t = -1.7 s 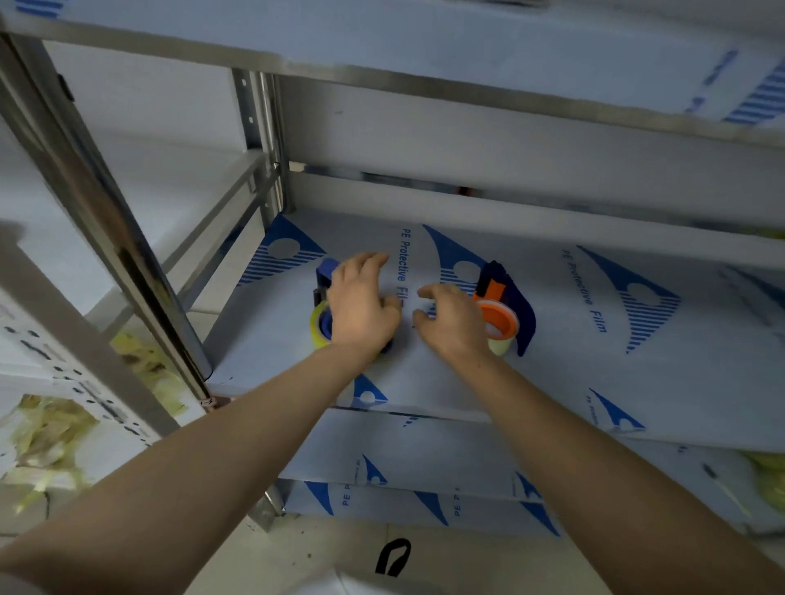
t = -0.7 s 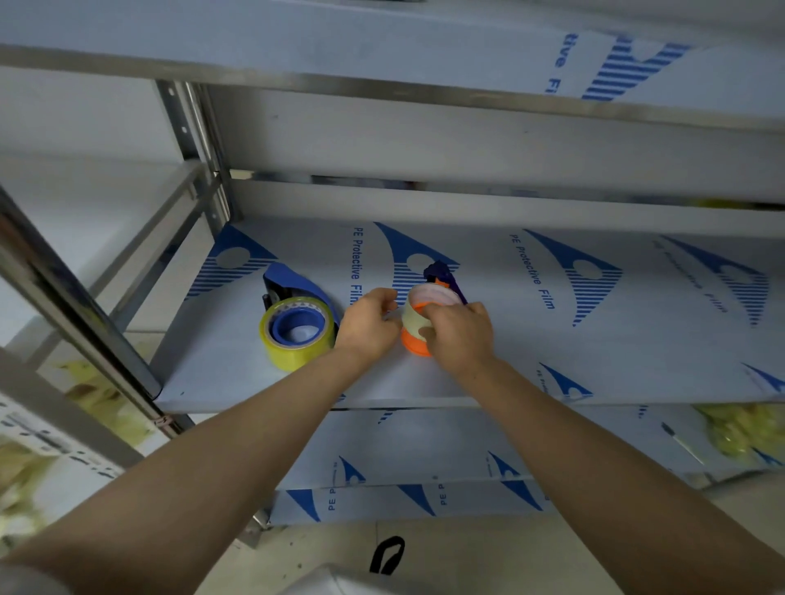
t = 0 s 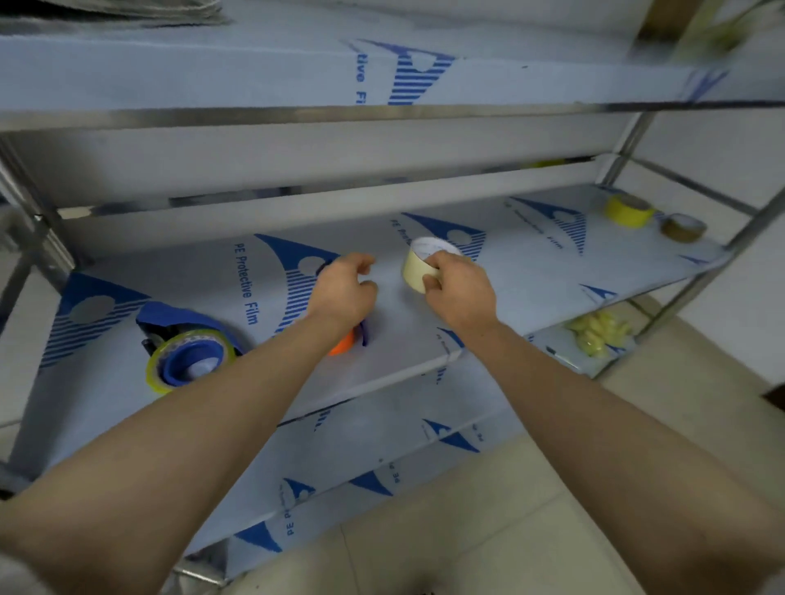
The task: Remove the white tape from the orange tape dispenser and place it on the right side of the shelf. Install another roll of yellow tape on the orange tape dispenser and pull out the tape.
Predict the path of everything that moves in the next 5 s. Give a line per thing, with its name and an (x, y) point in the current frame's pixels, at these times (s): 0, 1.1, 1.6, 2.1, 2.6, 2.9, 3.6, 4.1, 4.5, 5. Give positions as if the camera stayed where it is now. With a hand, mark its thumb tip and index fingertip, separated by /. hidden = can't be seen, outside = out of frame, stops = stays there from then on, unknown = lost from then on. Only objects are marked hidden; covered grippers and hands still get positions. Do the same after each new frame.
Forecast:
white tape roll: (429, 264) outside outside (750, 181) (741, 167) (724, 172) (724, 184) (724, 193) hidden hidden
yellow tape roll: (628, 210) (628, 210) (632, 209) (607, 216) (579, 223) (572, 229) (563, 220) (568, 236) (538, 285) (486, 377)
left hand: (362, 286)/(368, 259) (711, 254)/(702, 236) (701, 210)/(692, 200) (678, 210)/(668, 200) (654, 219)/(642, 204) (649, 221)/(636, 208) (655, 212)/(639, 202) (687, 231)/(667, 213) (698, 301)/(670, 284) (640, 371)/(606, 391)
right hand: (432, 276)/(430, 263) (774, 265)/(758, 257) (773, 212)/(757, 204) (726, 194)/(714, 192) (702, 183)/(690, 184) (688, 187)/(676, 187) (655, 200)/(650, 202) (656, 212)/(642, 213) (652, 261)/(638, 261) (604, 352)/(549, 320)

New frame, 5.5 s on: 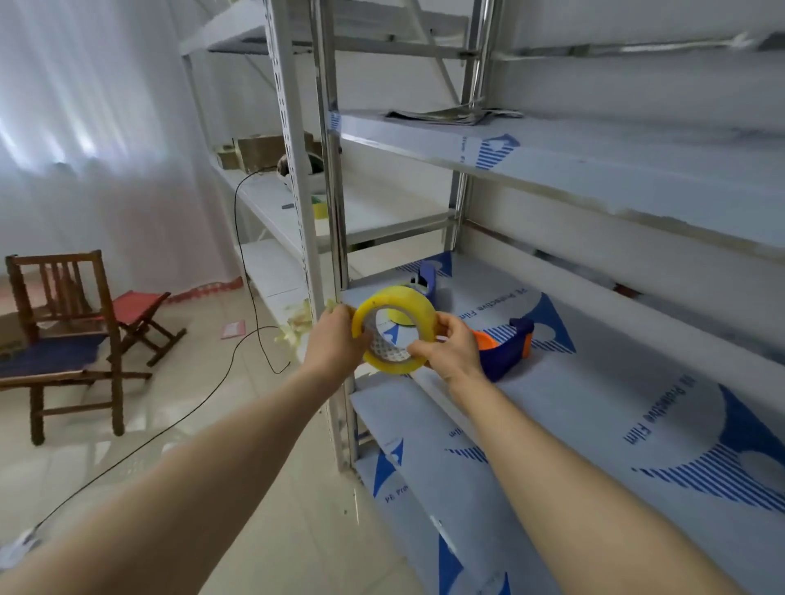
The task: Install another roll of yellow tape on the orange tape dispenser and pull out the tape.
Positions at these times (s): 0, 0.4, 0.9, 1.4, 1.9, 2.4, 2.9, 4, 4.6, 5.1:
yellow tape roll: (395, 329) (423, 285) (426, 235) (433, 254) (415, 261) (413, 249) (411, 237) (401, 232) (397, 232) (399, 239)
left hand: (368, 328)/(360, 326) (404, 281)/(394, 271) (401, 221)/(407, 229) (414, 240)/(429, 239) (420, 247)/(427, 253) (414, 229)/(422, 230) (413, 225)/(411, 227) (401, 225)/(397, 219) (401, 227)/(397, 222) (400, 229)/(403, 223)
right hand: (407, 347)/(423, 317) (429, 305)/(448, 279) (435, 251)/(433, 250) (443, 267)/(442, 269) (412, 258)/(422, 259) (416, 238)/(422, 238) (398, 246)/(421, 239) (401, 228)/(408, 229) (393, 234)/(402, 232) (405, 231)/(408, 234)

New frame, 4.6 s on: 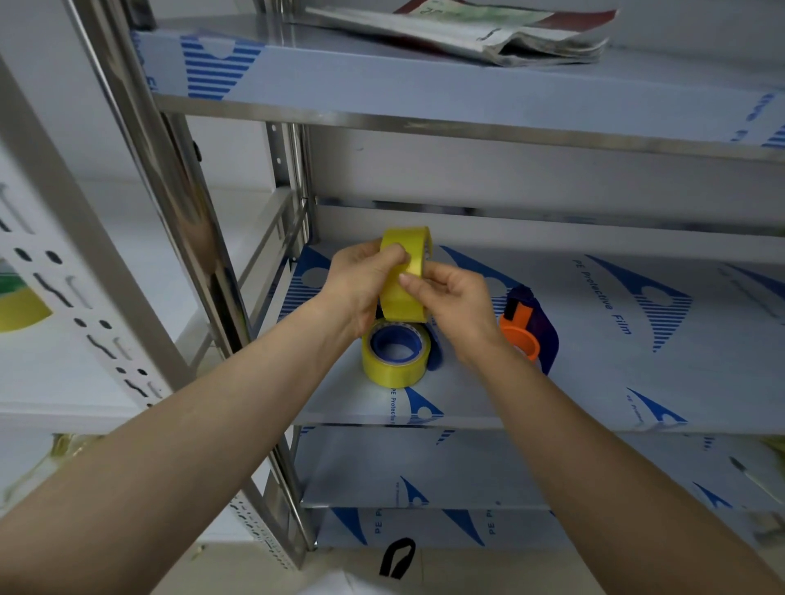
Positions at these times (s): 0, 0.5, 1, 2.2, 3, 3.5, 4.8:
yellow tape roll: (404, 274) (406, 281) (415, 271) (415, 269) (403, 281) (401, 286) (416, 309)
left hand: (407, 261)/(410, 258) (396, 264)/(408, 254) (406, 280)/(408, 245) (400, 276)/(415, 254) (409, 253)/(408, 270) (412, 270)/(422, 264) (404, 293)/(425, 260)
right hand: (400, 278)/(396, 267) (414, 264)/(403, 266) (434, 236)/(423, 247) (433, 238)/(418, 251) (432, 241)/(419, 275) (416, 250)/(417, 248) (434, 244)/(429, 239)

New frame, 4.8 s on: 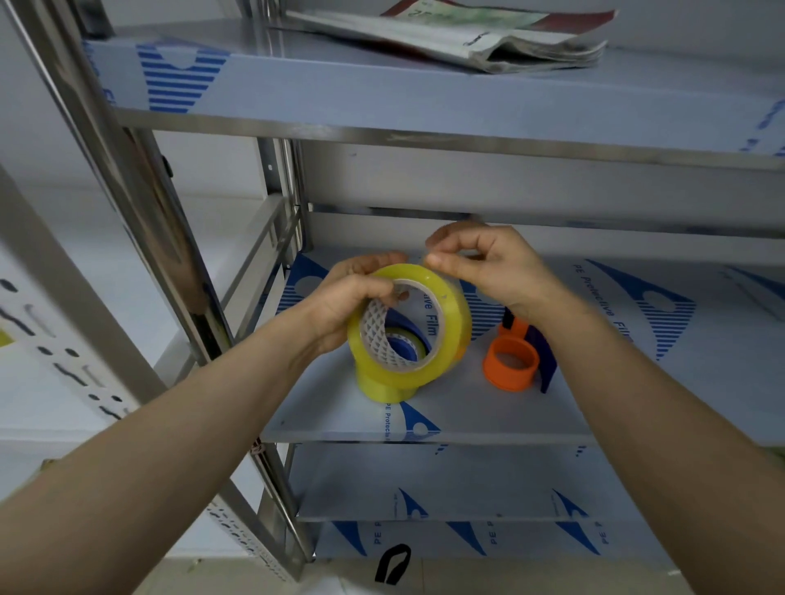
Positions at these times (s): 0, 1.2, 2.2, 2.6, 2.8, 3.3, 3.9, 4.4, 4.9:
orange and navy tape dispenser: (519, 348) (519, 348) (548, 350) (560, 344) (575, 337) (585, 327) (576, 331) (567, 343) (593, 363)
yellow tape roll: (408, 325) (563, 315) (596, 351) (590, 332) (601, 338) (596, 305) (541, 313) (536, 315) (536, 332)
left hand: (395, 309)/(418, 272) (494, 351)/(491, 345) (508, 394)/(478, 331) (533, 393)/(504, 338) (532, 363)/(494, 292) (542, 331)/(504, 250) (556, 313)/(498, 236) (566, 299)/(501, 251) (556, 354)/(544, 326)
right hand: (426, 257)/(421, 251) (596, 251)/(582, 262) (595, 291)/(588, 299) (611, 273)/(602, 283) (612, 281)/(601, 285) (634, 248)/(622, 246) (592, 265)/(572, 271) (574, 265)/(555, 271) (571, 290)/(562, 284)

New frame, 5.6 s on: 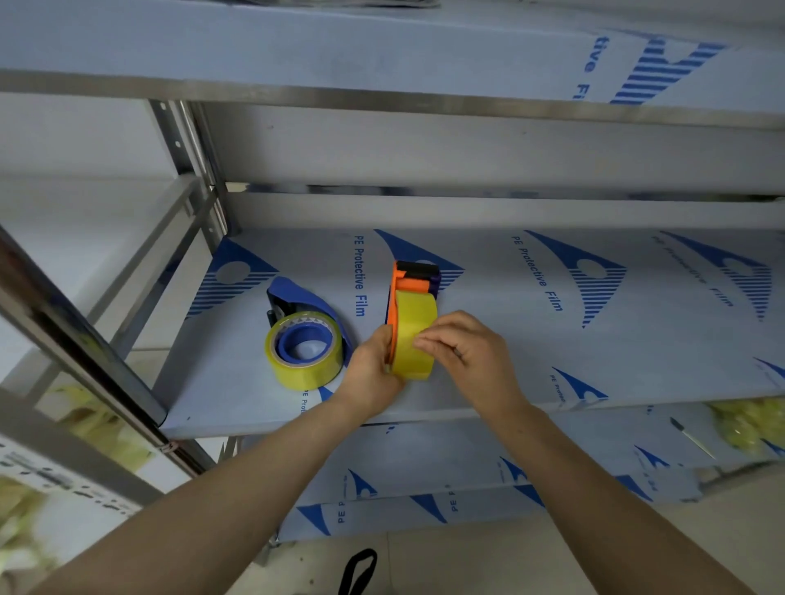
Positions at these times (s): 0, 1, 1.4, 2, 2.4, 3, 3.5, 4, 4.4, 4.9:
orange and navy tape dispenser: (412, 309) (414, 348) (418, 349) (429, 351) (426, 346) (416, 308) (419, 308) (418, 302) (421, 304) (426, 306)
yellow tape roll: (415, 334) (409, 348) (406, 339) (414, 346) (403, 354) (399, 340) (401, 339) (398, 338) (405, 337) (409, 340)
left hand: (402, 379)/(410, 340) (428, 391)/(406, 344) (418, 375)/(401, 336) (424, 382)/(411, 337) (413, 398)/(396, 356) (425, 363)/(402, 330) (430, 345)/(414, 334) (426, 343)/(411, 336) (432, 336)/(414, 336) (441, 337)/(421, 336)
right hand: (414, 339)/(413, 340) (421, 305)/(434, 305) (421, 296)/(429, 301) (466, 269)/(465, 274) (452, 293)/(452, 305) (441, 257)/(443, 265) (443, 268)/(446, 274) (420, 304)/(424, 306) (439, 250)/(444, 262) (447, 254)/(457, 264)

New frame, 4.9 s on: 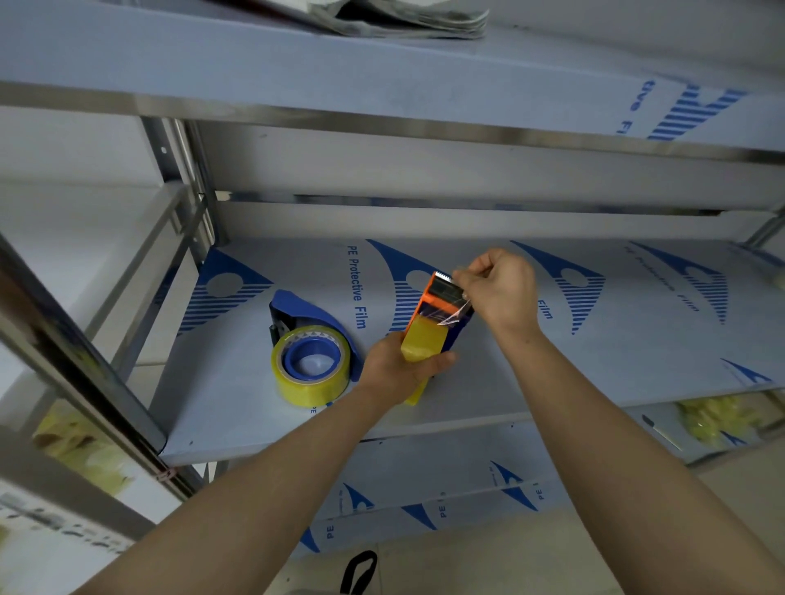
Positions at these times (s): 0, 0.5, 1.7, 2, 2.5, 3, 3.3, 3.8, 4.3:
orange and navy tape dispenser: (438, 319) (437, 321) (447, 330) (448, 327) (443, 324) (436, 327) (439, 326) (440, 334) (445, 334)
left hand: (455, 349)/(433, 348) (415, 311)/(409, 337) (429, 307)/(417, 337) (430, 302)/(415, 339) (398, 297)/(406, 345) (444, 381)/(417, 343) (441, 380)/(416, 347) (448, 392)/(422, 358) (430, 388)/(421, 357)
right hand: (458, 268)/(471, 278) (460, 276)/(468, 277) (455, 262)/(468, 268) (460, 261)/(476, 270) (449, 260)/(465, 272) (442, 259)/(461, 266) (446, 257)/(463, 268) (463, 237)/(473, 257) (465, 237)/(478, 254)

